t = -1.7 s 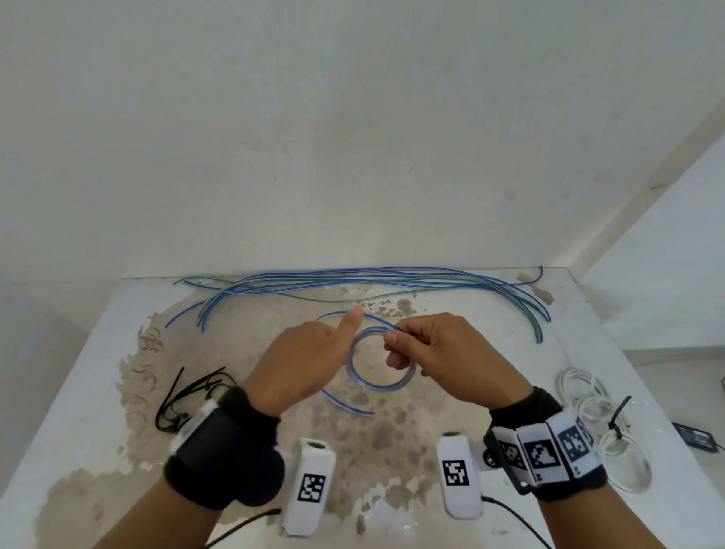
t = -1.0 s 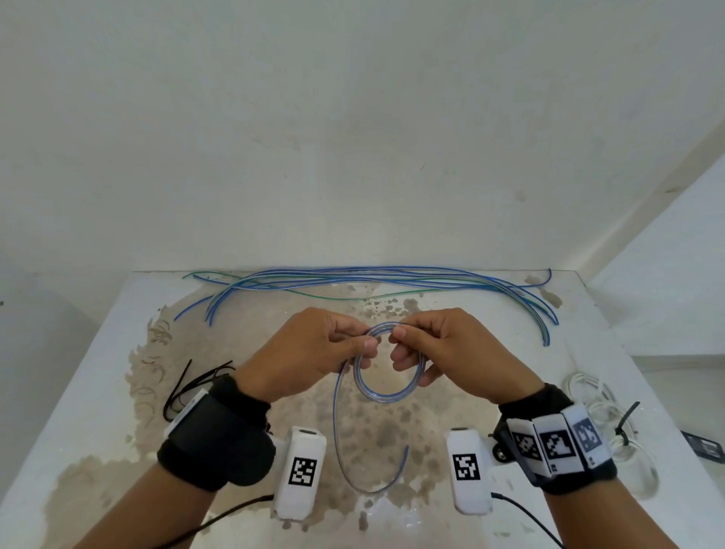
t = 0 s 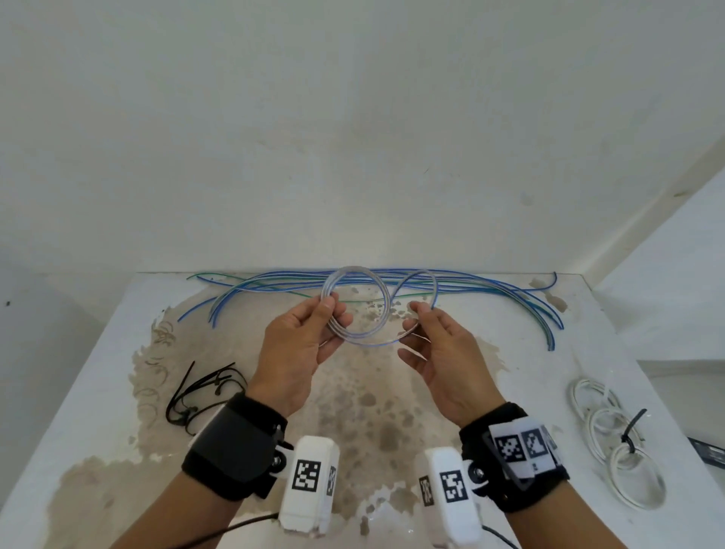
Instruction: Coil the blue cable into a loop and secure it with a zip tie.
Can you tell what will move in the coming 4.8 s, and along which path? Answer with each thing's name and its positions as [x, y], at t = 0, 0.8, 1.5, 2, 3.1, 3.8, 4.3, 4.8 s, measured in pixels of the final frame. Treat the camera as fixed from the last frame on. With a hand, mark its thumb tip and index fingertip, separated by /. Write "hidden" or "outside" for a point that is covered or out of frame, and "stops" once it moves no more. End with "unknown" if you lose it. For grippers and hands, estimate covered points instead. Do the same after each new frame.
blue cable: [362, 306] [368, 356] [383, 390] [393, 383] [334, 287] [359, 318] [362, 353] [360, 371]
left hand: [331, 301]/[341, 298] [351, 340]/[359, 341] [371, 364]/[378, 372] [371, 346]/[380, 350] [311, 292]/[319, 292] [334, 317]/[342, 310] [340, 346]/[349, 338] [335, 354]/[349, 354]
right hand: [419, 304]/[405, 307] [394, 341]/[381, 347] [386, 350]/[393, 378] [390, 338]/[399, 367] [386, 330]/[360, 334] [407, 304]/[380, 304] [387, 330]/[370, 335] [387, 349]/[369, 354]

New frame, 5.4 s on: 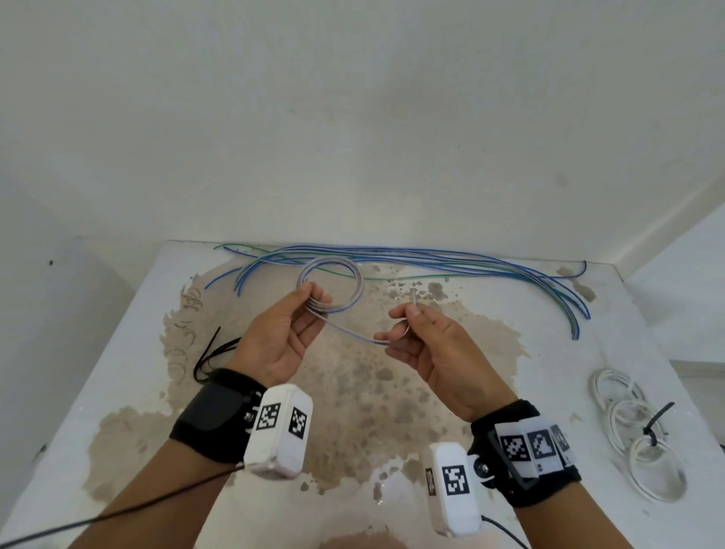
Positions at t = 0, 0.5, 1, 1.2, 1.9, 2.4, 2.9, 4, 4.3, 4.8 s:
blue cable: [333, 289] [312, 260] [375, 320] [378, 339] [333, 270] [351, 286] [384, 336] [385, 370] [385, 371] [422, 377]
left hand: [309, 283]/[315, 283] [292, 257]/[298, 259] [351, 313]/[361, 311] [361, 324]/[369, 326] [312, 270]/[320, 271] [327, 282]/[339, 283] [365, 324]/[374, 325] [379, 336]/[377, 339] [380, 335]/[379, 340] [406, 360]/[413, 363]
right hand: [413, 307]/[395, 315] [420, 309]/[405, 318] [417, 270]/[413, 267] [394, 289]/[391, 293] [426, 294]/[420, 299] [468, 282]/[456, 283] [438, 250]/[425, 251] [389, 338]/[383, 326] [394, 341]/[386, 327] [430, 349]/[430, 344]

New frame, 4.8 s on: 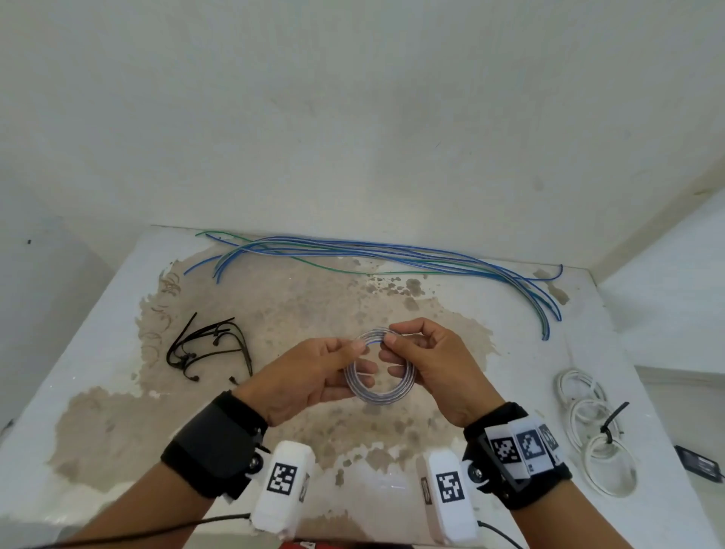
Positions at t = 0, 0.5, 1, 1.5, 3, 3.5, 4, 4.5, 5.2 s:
blue cable: [379, 366] [420, 376] [431, 382] [434, 376] [422, 386] [341, 380] [171, 370] [160, 364] [308, 353]
black zip tie: [242, 345] [242, 345] [242, 345] [242, 345] [242, 345] [242, 345] [242, 345] [232, 340] [337, 333]
left hand: [365, 348]/[374, 352] [401, 361]/[409, 365] [413, 356]/[424, 359] [413, 346]/[428, 345] [418, 339]/[417, 356] [334, 335]/[335, 354] [161, 337]/[166, 352] [156, 333]/[157, 347] [306, 313]/[315, 328]
right hand: [389, 339]/[390, 334] [431, 352]/[433, 346] [449, 363]/[451, 356] [451, 356]/[453, 348] [424, 358]/[418, 347] [338, 349]/[339, 342] [241, 364]/[241, 367] [237, 354]/[238, 355] [344, 333]/[335, 327]

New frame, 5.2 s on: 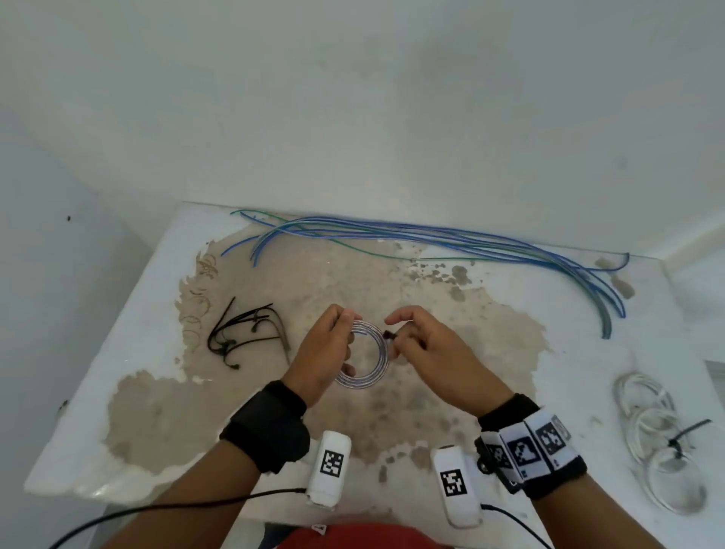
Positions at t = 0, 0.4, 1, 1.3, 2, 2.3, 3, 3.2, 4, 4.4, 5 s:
blue cable: [358, 354] [435, 355] [449, 357] [449, 343] [460, 344] [460, 343] [476, 343] [478, 345] [476, 355] [484, 365] [452, 374]
black zip tie: [390, 335] [429, 335] [438, 318] [452, 288] [458, 297] [455, 302] [463, 300] [465, 301] [465, 307] [471, 310] [449, 308]
left hand: [356, 312]/[364, 327] [429, 309]/[432, 327] [440, 313]/[448, 320] [438, 301]/[449, 308] [454, 298]/[464, 295] [454, 299]/[466, 302] [470, 286]/[471, 307] [470, 287]/[475, 308] [477, 304]/[480, 318] [486, 312]/[488, 327] [449, 320]/[453, 332]
right hand: [400, 338]/[391, 331] [442, 354]/[447, 358] [453, 327]/[465, 337] [490, 315]/[508, 290] [490, 318]/[479, 308] [496, 319]/[481, 313] [490, 296]/[480, 315] [492, 295]/[481, 315] [491, 284]/[480, 302] [483, 279]/[486, 284] [456, 297]/[457, 309]

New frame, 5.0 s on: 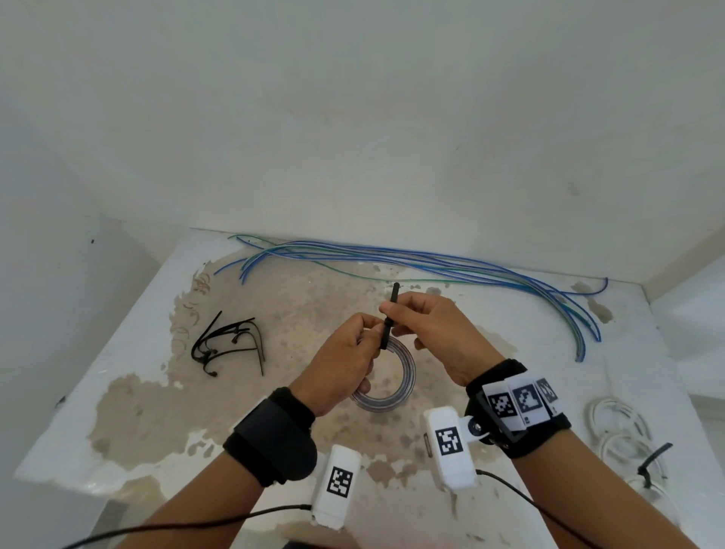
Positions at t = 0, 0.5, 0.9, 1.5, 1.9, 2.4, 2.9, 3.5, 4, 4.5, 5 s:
blue cable: [382, 375] [340, 369] [319, 365] [308, 347] [302, 342] [300, 326] [305, 318] [309, 319] [297, 331] [304, 353] [367, 353]
black zip tie: [390, 317] [365, 311] [351, 299] [346, 281] [341, 277] [322, 283] [327, 284] [329, 281] [317, 288] [333, 301] [379, 309]
left hand: [380, 325]/[385, 337] [346, 321]/[346, 337] [337, 313]/[340, 333] [330, 299]/[321, 320] [327, 299]/[320, 315] [314, 283]/[320, 300] [299, 302]/[312, 309] [301, 296]/[318, 309] [311, 285]/[325, 300] [331, 312]/[329, 324] [382, 311]/[388, 321]
right hand: [383, 302]/[384, 314] [357, 294]/[356, 304] [342, 286]/[340, 299] [338, 268]/[333, 276] [332, 261]/[330, 274] [322, 315]/[315, 322] [333, 310]/[325, 312] [337, 312]/[327, 311] [327, 301]/[318, 315] [328, 284]/[322, 292] [410, 355]/[383, 355]

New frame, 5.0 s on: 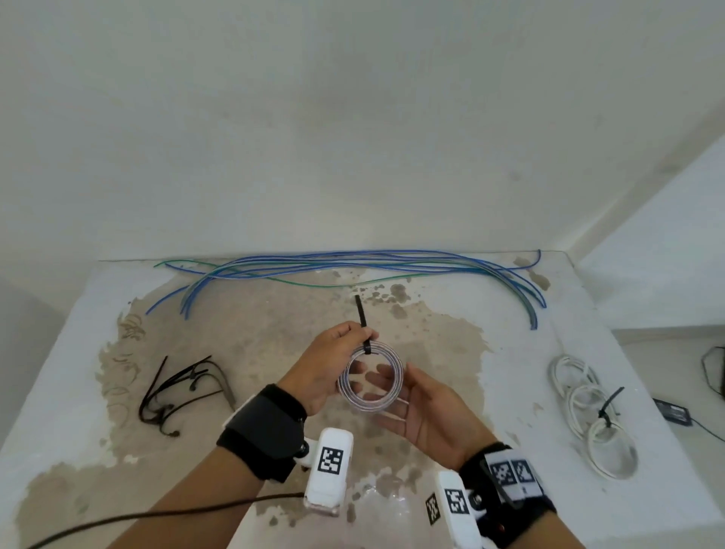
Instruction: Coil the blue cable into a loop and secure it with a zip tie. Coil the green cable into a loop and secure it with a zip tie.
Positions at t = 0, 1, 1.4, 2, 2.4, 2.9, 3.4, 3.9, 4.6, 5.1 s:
blue cable: [369, 377] [516, 362] [523, 355] [523, 355] [523, 355] [524, 347] stops
black zip tie: [364, 324] [500, 328] [518, 321] [518, 322] [517, 322] [523, 306] [523, 306] [523, 306] [523, 306] hidden
green cable: [343, 285] [343, 285] [343, 285] [343, 285] [343, 285] [343, 285] [343, 285] [379, 270] [400, 203] [428, 162]
left hand: [373, 327]/[382, 337] [397, 421]/[386, 376] [399, 420]/[387, 375] [398, 422]/[389, 375] [397, 421]/[389, 375] [427, 350]/[420, 338] [372, 299]/[367, 282] [356, 274]/[359, 272] [377, 244]/[384, 238] [376, 210]/[392, 197]
right hand: [407, 366]/[378, 371] [515, 392]/[511, 378] [522, 376]/[513, 365] [523, 377]/[516, 365] [525, 378]/[516, 366] [495, 303]/[489, 311] [412, 293]/[407, 280] [415, 256]/[412, 262] [422, 207]/[406, 214] [436, 209]/[424, 216]

